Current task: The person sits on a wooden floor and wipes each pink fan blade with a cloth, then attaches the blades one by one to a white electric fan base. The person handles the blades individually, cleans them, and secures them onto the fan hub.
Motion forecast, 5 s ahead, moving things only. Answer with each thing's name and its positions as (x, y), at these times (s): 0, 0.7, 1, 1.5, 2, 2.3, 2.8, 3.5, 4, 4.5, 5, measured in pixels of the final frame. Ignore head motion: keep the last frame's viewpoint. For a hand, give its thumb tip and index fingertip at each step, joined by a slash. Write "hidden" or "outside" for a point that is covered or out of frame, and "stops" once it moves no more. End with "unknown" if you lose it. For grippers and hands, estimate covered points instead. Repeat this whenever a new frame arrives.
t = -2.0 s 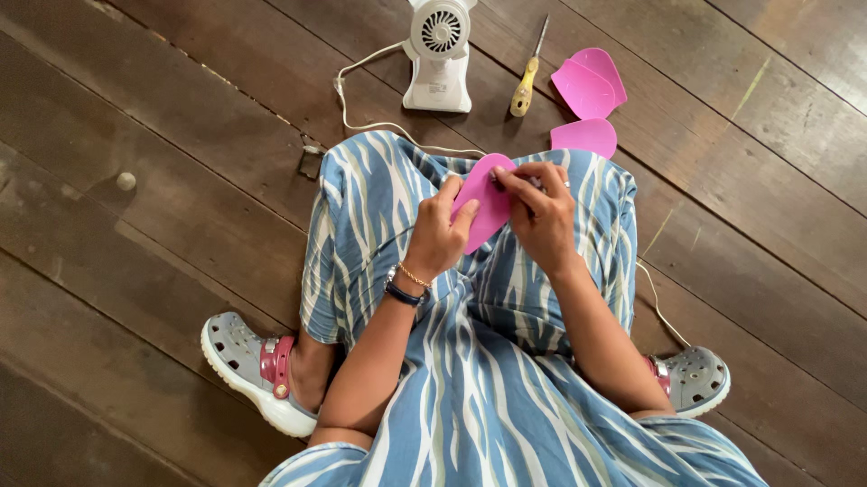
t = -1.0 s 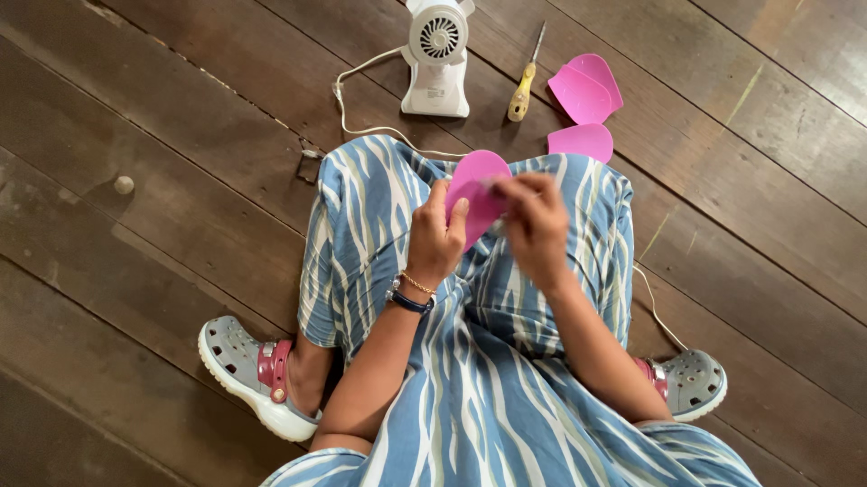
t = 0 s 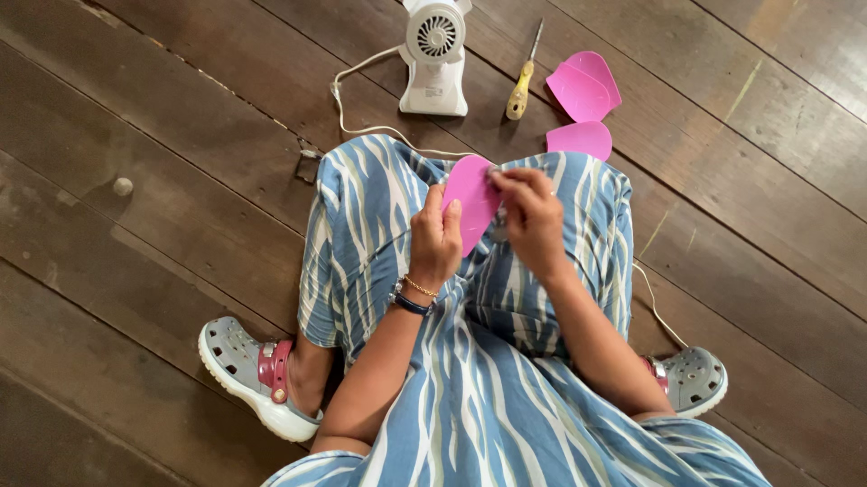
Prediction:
pink fan blade: (471, 202) (466, 203) (474, 207) (473, 201) (471, 198) (476, 205) (473, 201) (467, 191) (472, 194) (461, 185) (462, 184)
gray-purple cleaning cloth: (499, 176) (491, 184) (517, 173) (502, 187) (486, 205) (512, 166) (497, 190) (484, 209) (500, 193) (516, 182) (501, 187)
left hand: (454, 199)/(456, 194) (456, 199)/(456, 193) (462, 203)/(463, 201) (462, 201)/(464, 191) (460, 199)/(459, 194) (462, 204)/(462, 199) (461, 198)/(459, 199) (450, 184)/(448, 194) (455, 187)/(451, 199) (443, 185)/(440, 198) (447, 186)/(442, 199)
right hand: (510, 195)/(496, 176) (480, 220)/(488, 192) (505, 186)/(517, 172) (487, 207)/(489, 189) (489, 223)/(478, 200) (500, 178)/(504, 164) (487, 205)/(490, 193) (479, 227)/(477, 211) (491, 212)/(496, 192) (504, 201)/(505, 187) (493, 207)/(492, 191)

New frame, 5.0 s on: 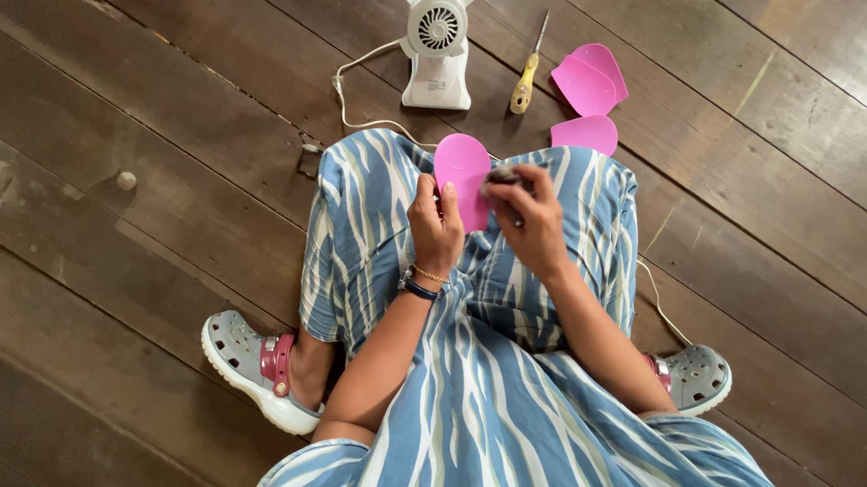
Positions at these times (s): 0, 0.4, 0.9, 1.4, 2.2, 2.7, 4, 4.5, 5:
pink fan blade: (463, 180) (460, 174) (472, 188) (465, 182) (459, 191) (471, 202) (456, 179) (492, 118) (568, 30)
gray-purple cleaning cloth: (503, 183) (483, 212) (522, 172) (511, 175) (491, 179) (513, 149) (508, 147) (539, 127) (516, 130)
left hand: (448, 182)/(443, 196) (443, 178)/(440, 191) (456, 182)/(453, 194) (451, 180)/(457, 159) (464, 219)/(471, 190) (463, 241)/(481, 183) (429, 168)/(449, 163) (493, 155)/(495, 123) (474, 104)/(435, 41)
right hand: (494, 203)/(494, 187) (475, 231)/(472, 219) (511, 193)/(515, 174) (500, 195)/(507, 172) (485, 206)/(476, 185) (515, 169)/(502, 147) (513, 176)/(492, 158) (516, 116)/(489, 121) (567, 42)/(563, 34)

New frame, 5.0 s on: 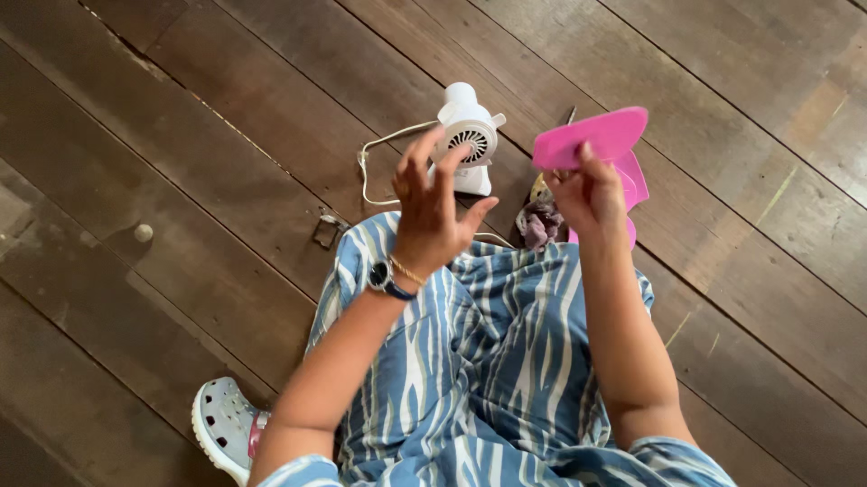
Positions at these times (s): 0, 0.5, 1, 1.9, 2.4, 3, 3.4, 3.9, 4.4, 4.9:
pink fan blade: (591, 138) (565, 93) (567, 98) (566, 103) (562, 103) (557, 107) (561, 109) (552, 129) (535, 126) (530, 144)
left hand: (495, 204)/(464, 150) (472, 144)/(482, 119) (473, 150)/(493, 117) (467, 152)/(491, 114) (466, 148)/(488, 111) (471, 149)/(489, 108) (468, 148)/(487, 110) (468, 162)/(497, 127) (479, 156)/(453, 98) (479, 168)/(472, 119)
right hand: (589, 150)/(585, 140) (565, 100)/(562, 95) (566, 102)/(564, 96) (563, 106)/(562, 103) (560, 108)/(557, 107) (543, 114)/(538, 114) (543, 114)/(538, 115) (538, 133)/(538, 132) (512, 153)/(515, 105) (515, 145)/(528, 139)

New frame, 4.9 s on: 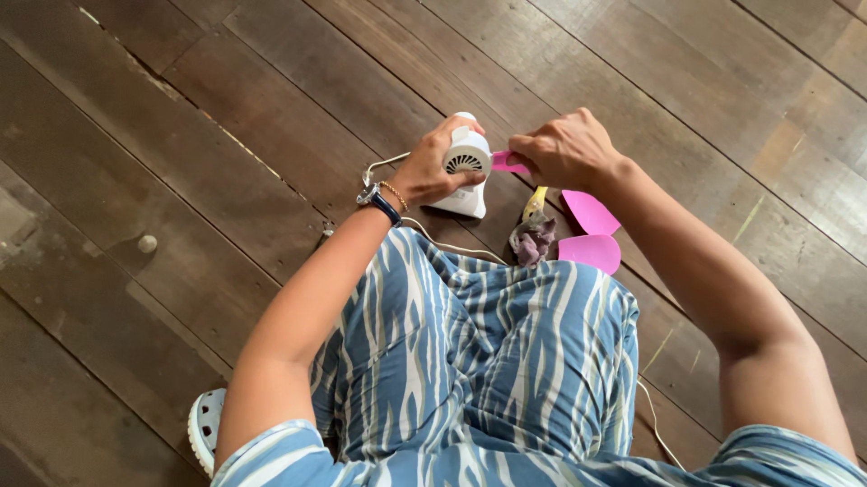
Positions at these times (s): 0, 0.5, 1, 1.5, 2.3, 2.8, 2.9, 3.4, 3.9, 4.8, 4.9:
pink fan blade: (531, 158) (533, 153) (530, 127) stops
pink fan blade: (589, 253) (589, 253) (589, 253) (589, 253) (603, 238) (490, 251) (485, 260) (492, 288) (505, 301) (495, 294) (505, 287)
gray-purple cleaning cloth: (532, 239) (532, 239) (532, 239) (532, 239) (532, 239) (525, 228) (523, 228) (506, 256) (527, 253) (508, 279) (481, 295)
left hand: (485, 178)/(480, 133) (486, 171)/(482, 127) (480, 168)/(459, 114) (486, 190)/(422, 149) (509, 221)/(492, 196) (482, 240)/(479, 246) (476, 252)/(475, 240) (484, 276)/(489, 256) (489, 310)/(496, 274) (481, 313)/(490, 274) (483, 312)/(494, 281)
right hand: (518, 159)/(530, 153) (511, 156)/(529, 151) (516, 161)/(523, 113) (591, 223)/(587, 214) (589, 226)/(594, 218) (513, 229)/(550, 202) (516, 233)/(546, 205) (523, 270)/(522, 240) (535, 261)/(533, 244) (516, 293)/(503, 275) (495, 312)/(481, 299)

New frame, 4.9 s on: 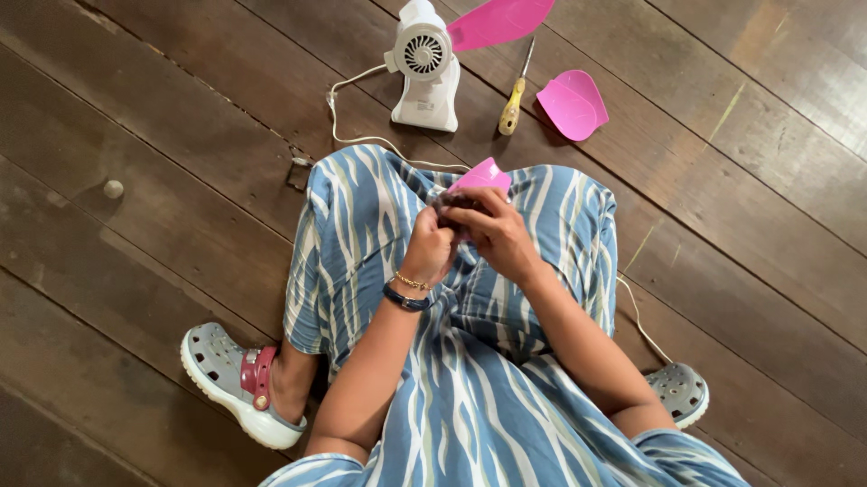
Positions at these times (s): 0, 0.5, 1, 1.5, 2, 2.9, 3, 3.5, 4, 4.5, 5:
pink fan blade: (477, 191) (475, 201) (466, 195) (469, 186) (471, 199) (470, 194) (471, 195) (470, 203) (473, 181) (477, 172) (483, 191)
gray-purple cleaning cloth: (457, 208) (498, 159) (479, 199) (461, 196) (500, 178) (446, 204) (445, 216) (496, 205) (518, 185) (478, 176) (543, 144)
left hand: (462, 227)/(471, 195) (465, 229)/(472, 182) (448, 220)/(458, 181) (446, 209)/(458, 182) (448, 206)/(458, 189) (416, 187)/(450, 184) (424, 190)/(453, 190) (439, 198)/(457, 191) (461, 200)/(459, 173) (457, 196)/(468, 179) (470, 222)/(479, 216)
right hand: (472, 224)/(455, 210) (498, 180)/(501, 153) (505, 211)/(482, 200) (481, 217)/(459, 198) (529, 196)/(499, 183) (477, 223)/(444, 202) (483, 230)/(445, 219) (531, 214)/(495, 214) (494, 195)/(497, 183) (486, 198)/(475, 172) (539, 160)/(534, 136)

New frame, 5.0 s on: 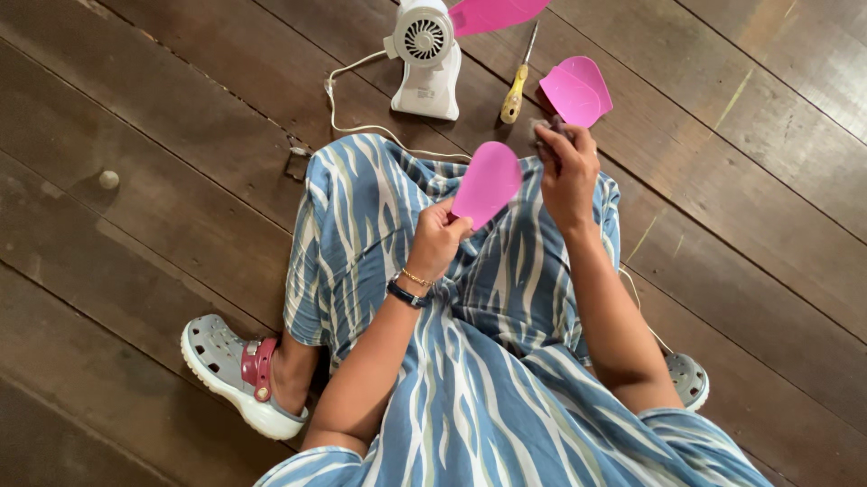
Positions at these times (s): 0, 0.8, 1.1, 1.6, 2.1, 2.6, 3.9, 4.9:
pink fan blade: (486, 185) (478, 181) (482, 182) (474, 169) (479, 181) (481, 192) (482, 197) (477, 190)
gray-purple cleaning cloth: (547, 137) (492, 186) (488, 178) (466, 201) (550, 138) (503, 170) (478, 189) (533, 145)
left hand: (473, 217)/(483, 211) (464, 215)/(471, 198) (471, 216)/(476, 196) (459, 210)/(466, 194) (467, 217)/(471, 202) (470, 226)/(477, 207) (466, 230)/(474, 209) (464, 224)/(470, 209)
right hand: (544, 153)/(538, 129) (492, 198)/(482, 178) (497, 198)/(484, 174) (483, 216)/(468, 197) (542, 158)/(540, 134) (510, 186)/(500, 166) (492, 209)/(470, 187) (533, 168)/(523, 143)

